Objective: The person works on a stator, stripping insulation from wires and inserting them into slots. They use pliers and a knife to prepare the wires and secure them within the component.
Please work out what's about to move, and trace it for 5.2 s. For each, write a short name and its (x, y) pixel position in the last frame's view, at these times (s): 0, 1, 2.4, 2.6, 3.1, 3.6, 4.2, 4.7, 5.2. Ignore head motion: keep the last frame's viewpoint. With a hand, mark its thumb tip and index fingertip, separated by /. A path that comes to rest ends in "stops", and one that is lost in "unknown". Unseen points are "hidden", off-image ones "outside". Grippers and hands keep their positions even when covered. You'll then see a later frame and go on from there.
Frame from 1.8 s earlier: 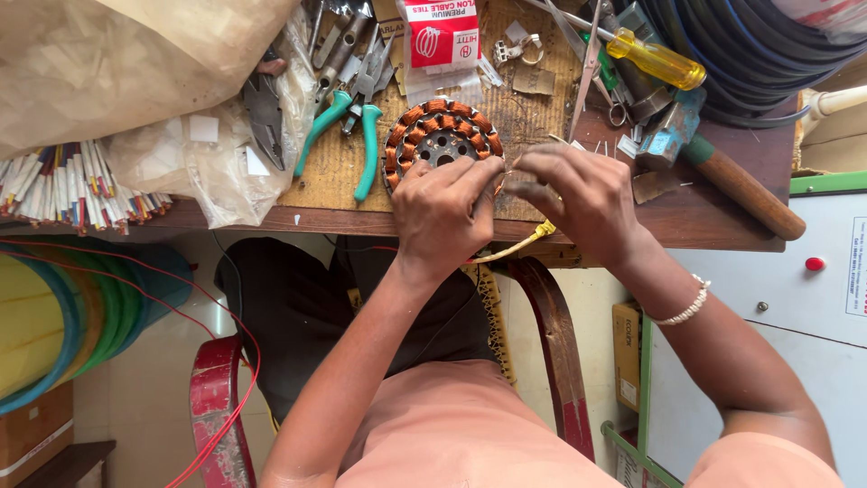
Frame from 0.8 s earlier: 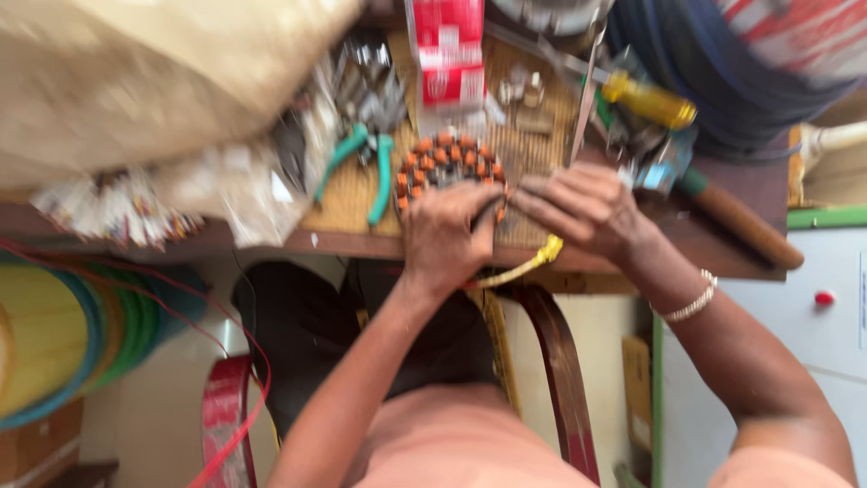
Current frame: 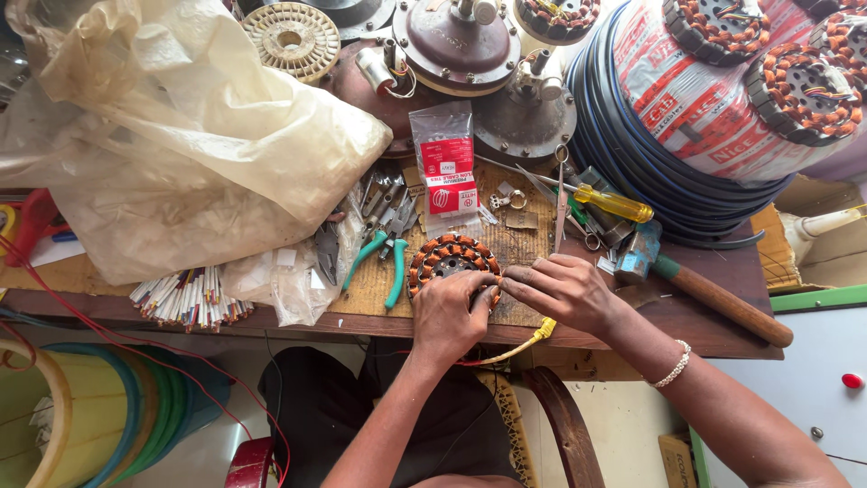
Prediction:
thin yellow lead wire with white sleeve: hidden hidden (468, 409) (469, 392) (444, 384) (353, 362) (498, 285) (511, 287) (505, 288)
left hand: (491, 289)/(493, 279) (474, 330)/(458, 269) (437, 397)/(435, 391) (426, 386)/(414, 370) (482, 403)/(483, 393) (320, 380)/(337, 350) (496, 308)/(499, 283) (502, 294)/(505, 280) (501, 291)/(502, 279)
right hand: (525, 296)/(500, 278) (519, 411)/(504, 424) (512, 418)/(514, 406) (519, 406)/(527, 396) (509, 408)/(514, 406) (494, 297)/(487, 281) (526, 291)/(529, 287) (544, 298)/(541, 296) (542, 297)/(540, 292)

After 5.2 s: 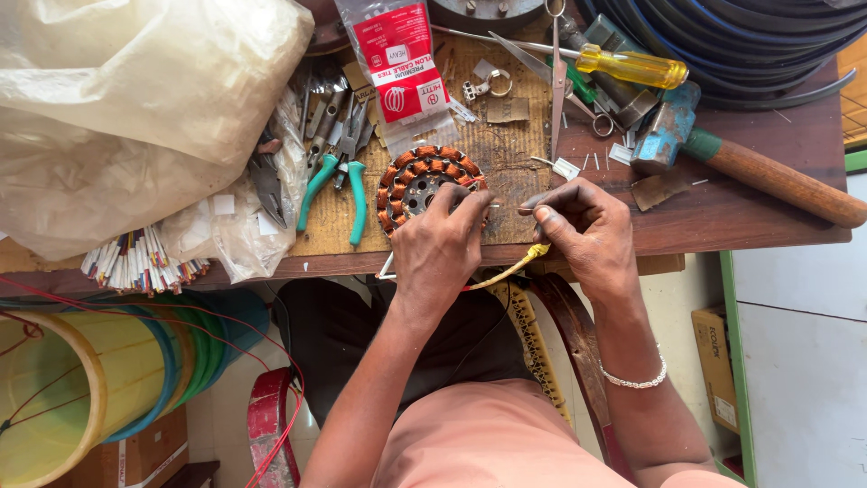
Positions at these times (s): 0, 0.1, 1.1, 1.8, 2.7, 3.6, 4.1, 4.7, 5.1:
right hand: (537, 212)/(535, 205) (538, 211)/(536, 205) (510, 216)/(511, 196) (495, 183)/(499, 174) (501, 190)/(502, 177) (498, 203)/(497, 191) (491, 190)/(495, 178) (498, 220)/(499, 203) (496, 200)/(498, 188)

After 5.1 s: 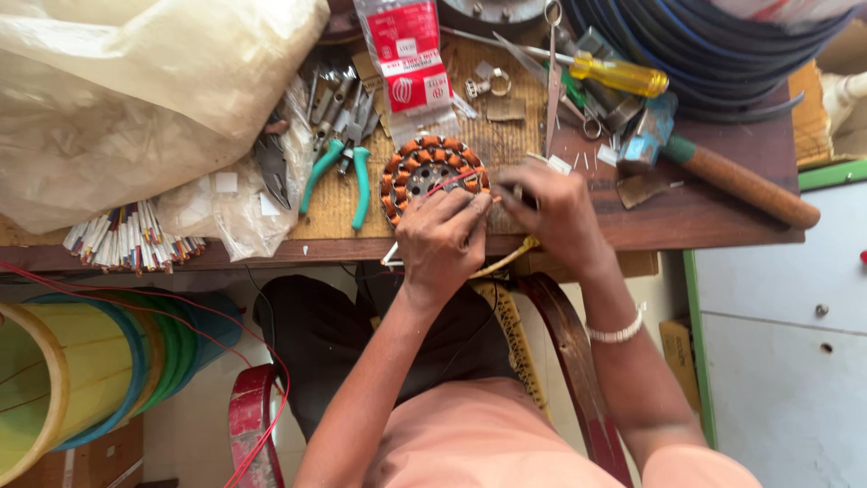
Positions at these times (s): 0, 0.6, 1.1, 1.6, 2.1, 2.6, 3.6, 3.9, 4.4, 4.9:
yellow-sleeved test lead with clip: (530, 243) (530, 243) (530, 243) (530, 243) (530, 243) (530, 243) (556, 230) (525, 210) stops
left hand: (483, 210)/(489, 193) (490, 211)/(488, 198) (483, 201)/(483, 189) (484, 202)/(485, 188) (482, 202)/(482, 188) (482, 203)/(480, 191) (489, 199)/(483, 193) (482, 191)/(472, 199) (491, 204)/(483, 200) (485, 204)/(474, 206)
right hand: (494, 188)/(497, 176) (500, 183)/(504, 172) (496, 220)/(498, 205) (495, 199)/(498, 187) (495, 208)/(497, 192) (495, 213)/(499, 201) (557, 183)/(585, 134) (528, 163)/(529, 152) (500, 174)/(500, 171) (503, 208)/(503, 187)

